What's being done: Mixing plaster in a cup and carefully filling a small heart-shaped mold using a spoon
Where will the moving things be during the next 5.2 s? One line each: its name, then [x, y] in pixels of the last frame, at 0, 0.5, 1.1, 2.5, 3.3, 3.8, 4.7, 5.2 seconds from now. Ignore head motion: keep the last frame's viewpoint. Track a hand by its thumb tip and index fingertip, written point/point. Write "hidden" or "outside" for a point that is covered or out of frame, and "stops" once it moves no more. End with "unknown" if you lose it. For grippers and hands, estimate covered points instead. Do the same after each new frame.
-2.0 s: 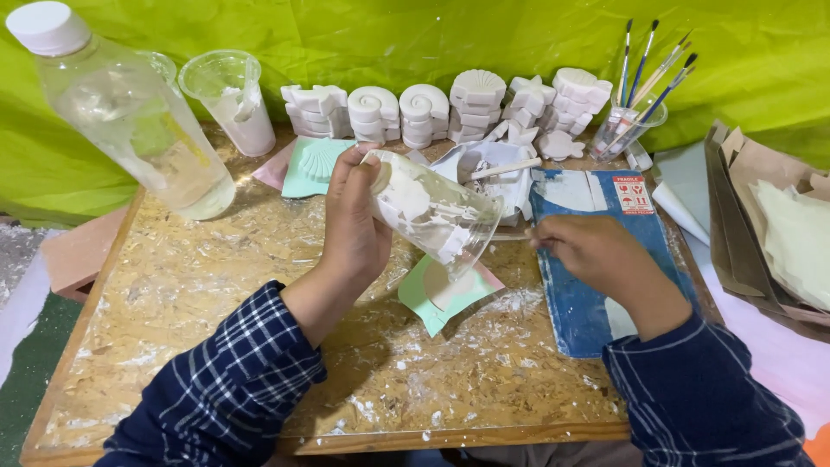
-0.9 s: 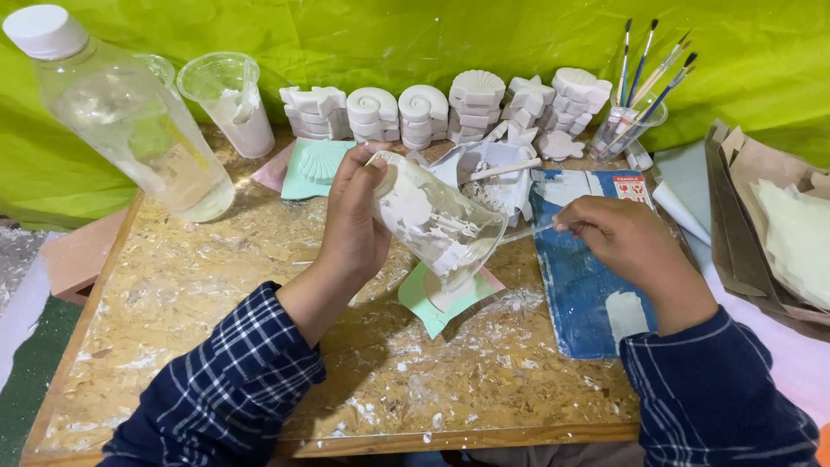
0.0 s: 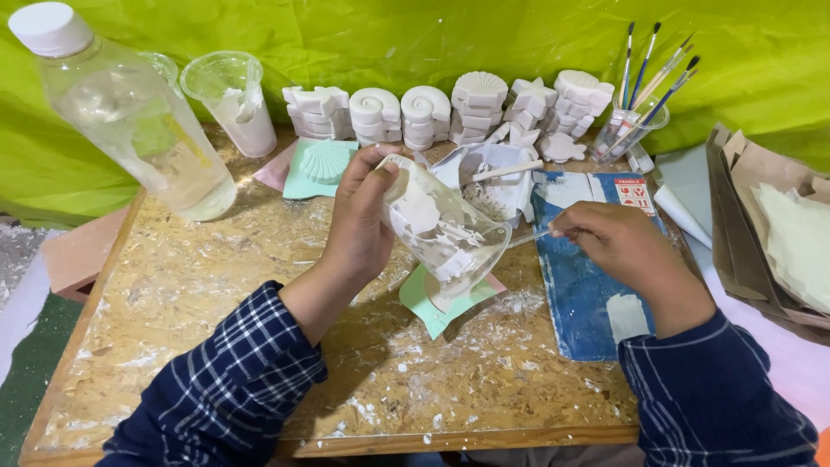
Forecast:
clear plastic cup of plaster mix: [442, 223] [439, 222] [437, 217] [425, 182] [513, 258] [505, 236] [231, 176] [234, 179]
clear plastic spoon: [511, 243] [511, 241] [509, 243] [547, 204] [558, 298] [512, 238] hidden hidden
left hand: [396, 165]/[395, 152] [393, 164]/[392, 152] [390, 163]/[387, 151] [359, 161]/[371, 154] [435, 222]/[468, 233] [510, 305]/[481, 208] [284, 207]/[201, 193] [342, 255]/[331, 223]
right hand: [578, 234]/[558, 234] [576, 228]/[565, 230] [574, 233]/[561, 234] [589, 205]/[584, 212] [504, 277]/[506, 199] [507, 286]/[505, 222] [494, 262]/[488, 237] [493, 274]/[485, 257]

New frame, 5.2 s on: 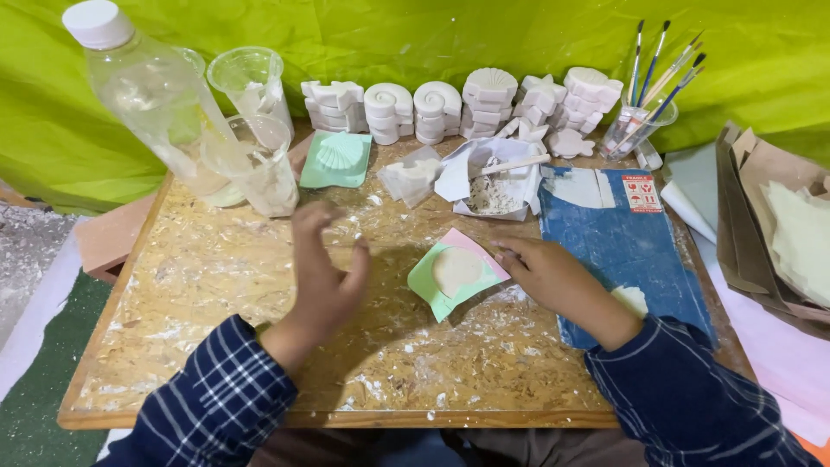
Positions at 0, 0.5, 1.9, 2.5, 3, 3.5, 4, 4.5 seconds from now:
left hand: [355, 238]/[345, 206] [416, 270]/[413, 261] [410, 274]/[409, 291] stops
right hand: [499, 260]/[492, 245] [499, 266]/[496, 252] [496, 275]/[494, 271] [491, 273]/[490, 275] [495, 274]/[493, 275] stops

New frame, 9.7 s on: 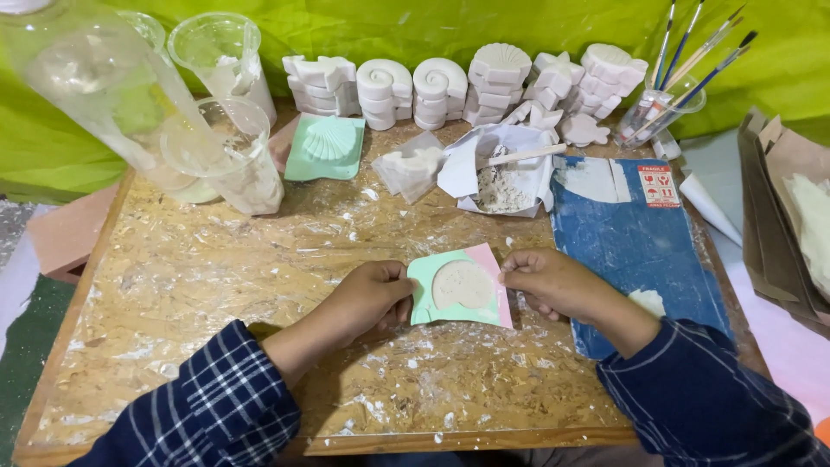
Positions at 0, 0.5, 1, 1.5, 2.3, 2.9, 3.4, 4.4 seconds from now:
clear plastic spoon: hidden hidden hidden [229, 115] [394, 140] [512, 265] [504, 277] [499, 278]
green and pink mold: [459, 287] [456, 283] [424, 297] [446, 288] [452, 286] stops
right hand: [507, 280]/[511, 288] [490, 253]/[484, 235] [215, 174]/[211, 129] [241, 43]/[235, 66] [482, 77]/[474, 92] [593, 295]/[558, 286] [556, 322]/[536, 306] [552, 327]/[533, 308]

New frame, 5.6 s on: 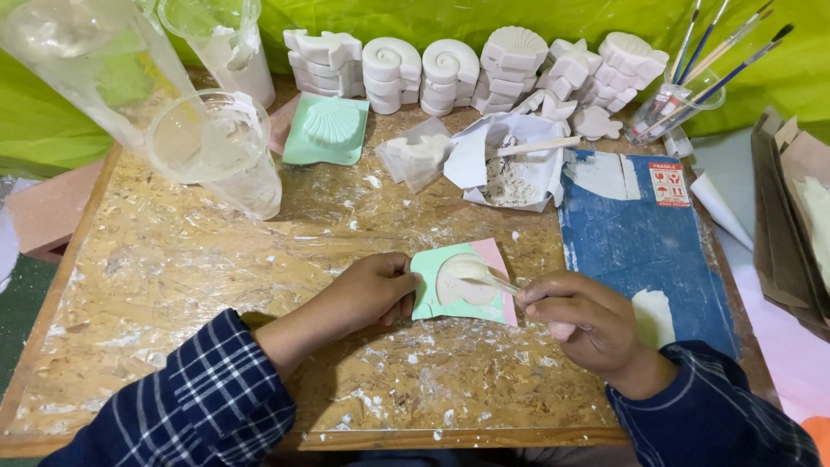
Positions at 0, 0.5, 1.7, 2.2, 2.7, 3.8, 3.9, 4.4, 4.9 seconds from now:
right hand: [552, 333]/[528, 312] [549, 327]/[526, 309] [545, 336]/[524, 315] [553, 336]/[529, 317] [566, 328]/[542, 311] [564, 326]/[536, 310] [576, 320]/[546, 307] stops

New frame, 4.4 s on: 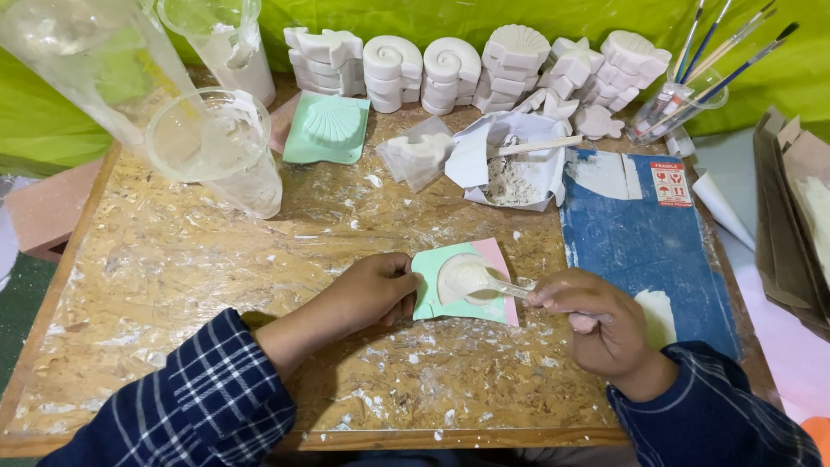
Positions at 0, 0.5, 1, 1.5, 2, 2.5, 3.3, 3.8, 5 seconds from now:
right hand: [579, 318]/[549, 307] [577, 315]/[547, 305] [573, 314]/[548, 301] [558, 310]/[538, 299] [558, 321]/[534, 309] [579, 312]/[549, 301] [565, 308]/[538, 297] [584, 304]/[557, 294] [587, 300]/[560, 289]

